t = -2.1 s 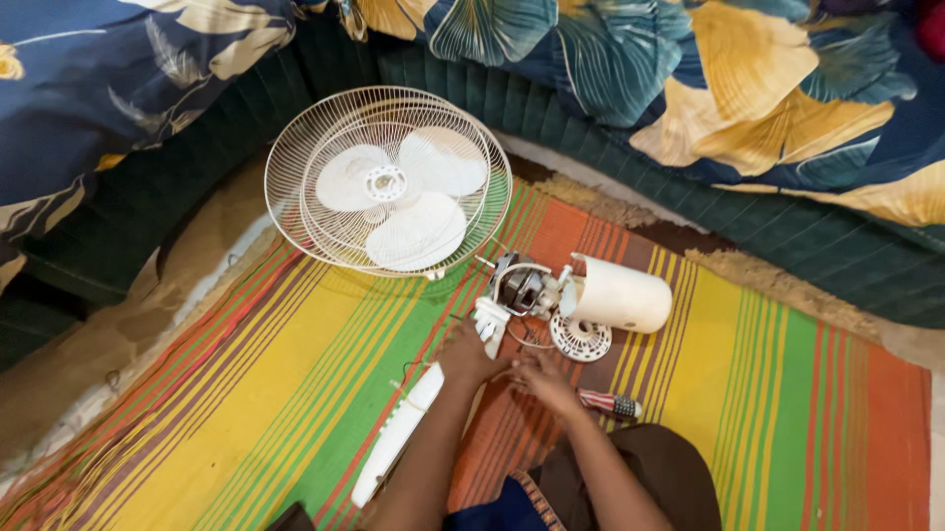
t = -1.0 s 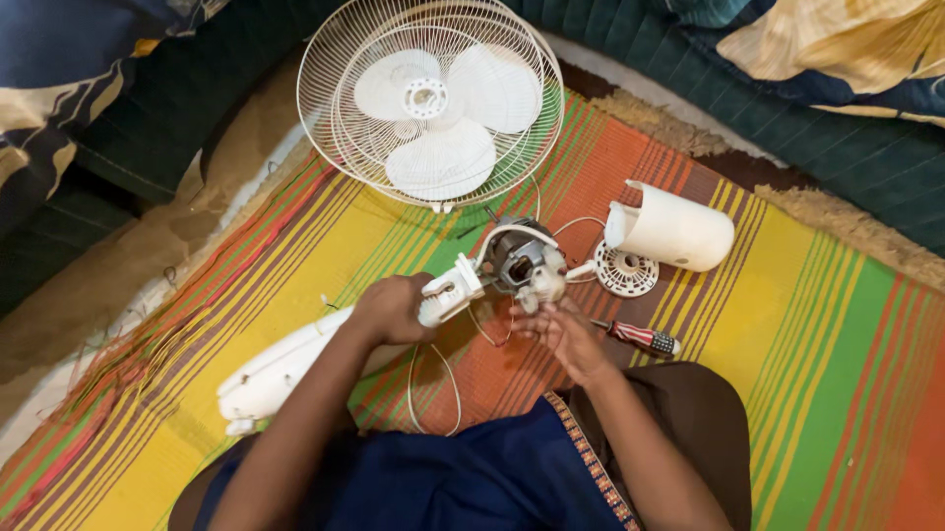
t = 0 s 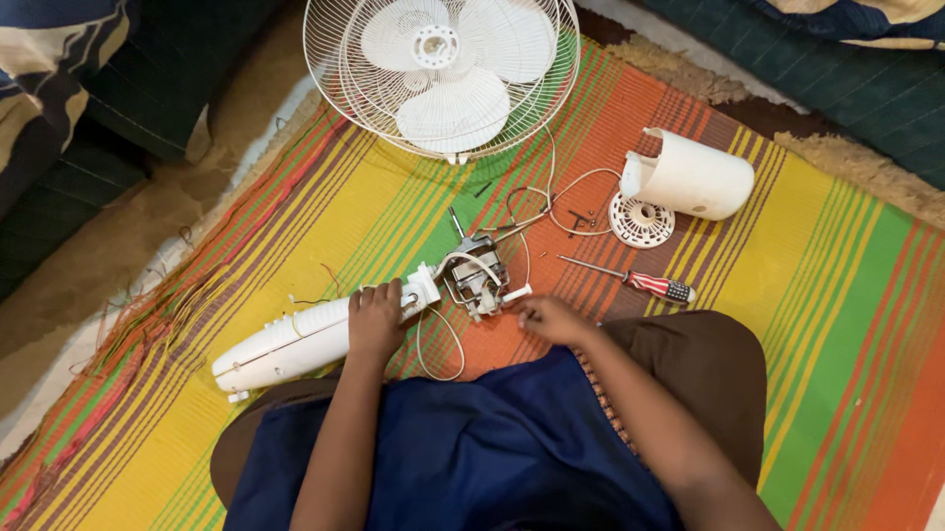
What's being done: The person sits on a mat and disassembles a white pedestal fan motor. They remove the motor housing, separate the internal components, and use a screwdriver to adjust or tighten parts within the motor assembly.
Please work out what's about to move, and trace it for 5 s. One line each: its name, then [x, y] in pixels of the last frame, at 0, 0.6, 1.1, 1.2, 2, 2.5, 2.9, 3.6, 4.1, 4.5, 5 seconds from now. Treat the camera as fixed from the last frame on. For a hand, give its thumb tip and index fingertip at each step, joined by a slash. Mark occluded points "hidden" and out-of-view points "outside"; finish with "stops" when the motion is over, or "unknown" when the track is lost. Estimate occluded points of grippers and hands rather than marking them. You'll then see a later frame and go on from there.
fan motor with attached white stand column: [472, 277] [470, 278] [470, 273] [473, 270] [463, 267] [467, 267] [469, 271] [464, 267] [462, 270] [415, 253] [210, 279]
white power cord with plug: [546, 209] [546, 209] [546, 209] [546, 209] [529, 207] [537, 201] [546, 204] [546, 198] [570, 172] [543, 203] [481, 239]
left hand: [399, 318]/[396, 286] [467, 333]/[439, 305] [470, 305]/[465, 296] [469, 305]/[468, 295] [469, 292]/[464, 280] [472, 294]/[464, 278] [477, 291]/[464, 279] [487, 288]/[460, 273] [460, 292]/[468, 292] [399, 293]/[411, 275] [176, 373]/[203, 296]
right hand: [520, 324]/[512, 312] [531, 274]/[528, 253] [514, 268]/[515, 258] [532, 243]/[532, 234] [518, 192]/[518, 185] [490, 204]/[486, 196] [551, 222]/[548, 206] [562, 225]/[566, 221] [613, 172]/[604, 168] [652, 211]/[644, 199] [511, 272]/[507, 238]

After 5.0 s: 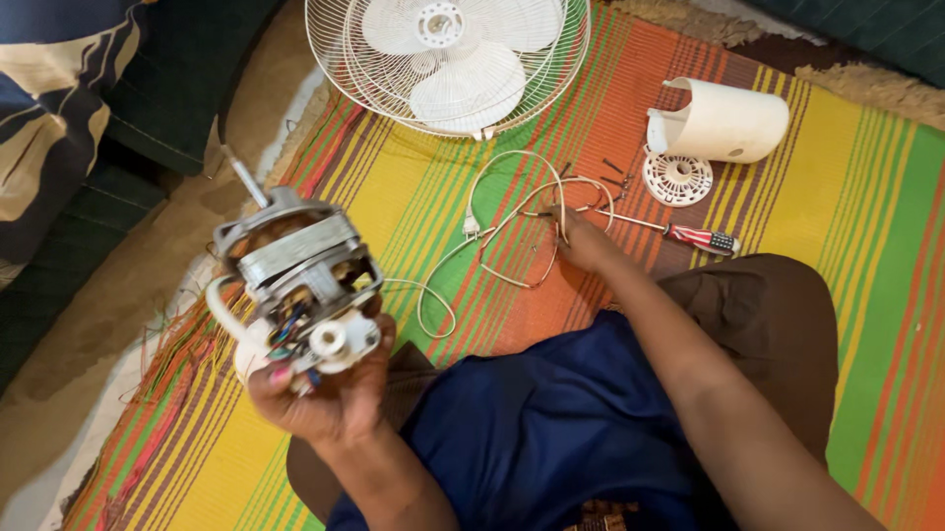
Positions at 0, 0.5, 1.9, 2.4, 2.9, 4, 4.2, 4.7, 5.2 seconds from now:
fan motor with attached white stand column: [295, 273] [161, 345] [142, 360] [421, 240] [466, 254] [483, 259] [482, 261] [501, 235] [519, 247]
white power cord with plug: [517, 214] [467, 249] [338, 247] stops
left hand: [280, 371]/[287, 293] [118, 480]/[179, 353] [131, 493]/[181, 365] [436, 306]/[419, 265] [473, 289]/[464, 279] [391, 291]/[404, 295] [392, 297]/[397, 297] [406, 286]/[410, 274] [402, 291]/[422, 269]
right hand: [554, 242]/[546, 208] [501, 265]/[498, 248] [490, 277]/[485, 238] [561, 262]/[559, 223] [553, 248]/[549, 224] [520, 237]/[512, 251] [513, 263]/[507, 245] [533, 263]/[528, 219] [552, 253]/[548, 234]

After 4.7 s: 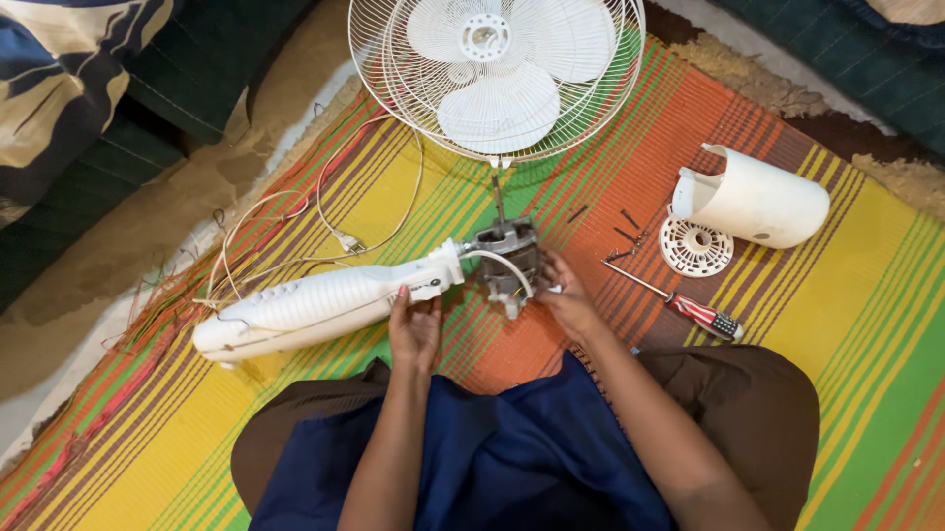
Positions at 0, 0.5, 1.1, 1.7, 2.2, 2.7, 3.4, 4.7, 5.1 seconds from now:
fan motor with attached white stand column: [506, 258] [522, 274] [517, 276] [515, 284] [515, 287] [512, 290] [505, 303] [508, 297] [509, 296]
left hand: [401, 292]/[408, 279] [394, 297]/[421, 276] [418, 285]/[425, 278] [461, 306]/[489, 311] [483, 313]/[491, 321] [465, 319]/[495, 328] [435, 307]/[482, 288] [469, 288]/[500, 273] [485, 301]/[499, 284]
right hand: [532, 293]/[538, 247] [556, 284]/[556, 265] [523, 314]/[538, 245] [522, 317]/[544, 258] [535, 289]/[544, 273] [529, 308]/[540, 272] [551, 326]/[530, 302] [527, 342]/[540, 325] [574, 312]/[577, 287]

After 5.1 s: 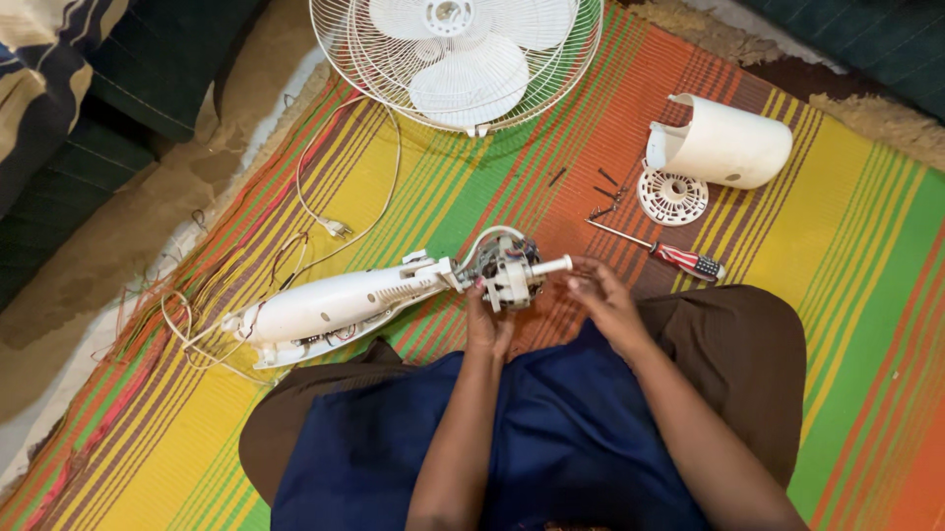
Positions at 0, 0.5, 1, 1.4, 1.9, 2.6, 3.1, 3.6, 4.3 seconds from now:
fan motor with attached white stand column: [505, 273] [516, 293] [518, 297] [518, 294] [516, 294] [514, 294] [518, 292] [521, 288] [519, 259]
left hand: [482, 280]/[493, 263] [475, 278]/[504, 260] [487, 272]/[512, 267] [486, 272]/[511, 264] [485, 269]/[513, 263] [488, 265]/[510, 259] [494, 265]/[516, 256] [490, 266]/[515, 255] [480, 276]/[512, 265]
right hand: [570, 281]/[570, 257] [531, 331]/[540, 259] [535, 314]/[536, 259] [541, 306]/[534, 256] [527, 327]/[537, 260] [522, 321]/[533, 259] [521, 324]/[542, 260] [521, 325]/[555, 255] [512, 296]/[528, 231]

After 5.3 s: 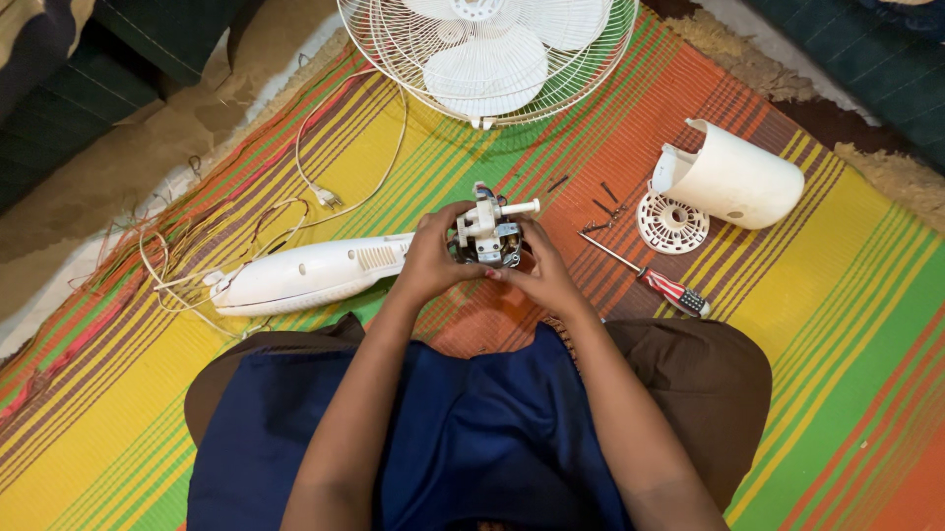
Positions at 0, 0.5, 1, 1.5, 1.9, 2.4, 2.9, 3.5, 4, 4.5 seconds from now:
fan motor with attached white stand column: [486, 236] [485, 235] [487, 243] [493, 241] [490, 239] [487, 249] [483, 253] [491, 257] [492, 282] [483, 302]
left hand: [488, 274]/[474, 206] [494, 272]/[476, 205] [490, 285]/[477, 216] [497, 282]/[474, 211] [492, 282]/[465, 213] [479, 295]/[477, 219] [478, 294]/[472, 220] [479, 293]/[478, 223] [434, 281]/[457, 289] [377, 267]/[428, 253]
right hand: [492, 275]/[507, 214] [501, 274]/[514, 242] [505, 275]/[518, 246] [504, 283]/[545, 228] [499, 283]/[521, 236] [503, 290]/[515, 243] [496, 293]/[516, 246] [509, 292]/[506, 244] [513, 310]/[512, 248] [515, 305]/[498, 263]

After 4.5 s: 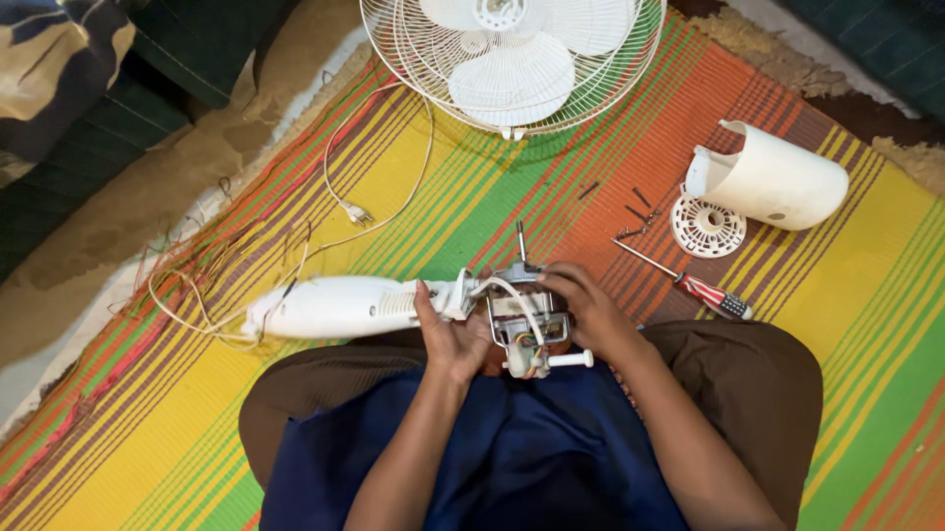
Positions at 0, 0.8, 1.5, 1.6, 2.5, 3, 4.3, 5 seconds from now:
fan motor with attached white stand column: [523, 314] [522, 287] [517, 277] [521, 276] stops
left hand: [416, 282]/[464, 265] [416, 267]/[466, 235] [451, 263]/[461, 244] [458, 265]/[465, 244] [512, 333]/[497, 304] [455, 331]/[445, 285] [496, 310]/[485, 249] [512, 307]/[506, 244]
right hand: [554, 316]/[539, 277] [544, 265]/[529, 258] [529, 303]/[538, 252] [523, 314]/[541, 248] [518, 300]/[544, 234] [511, 307]/[530, 239] [514, 297]/[538, 234] [511, 307]/[537, 237]

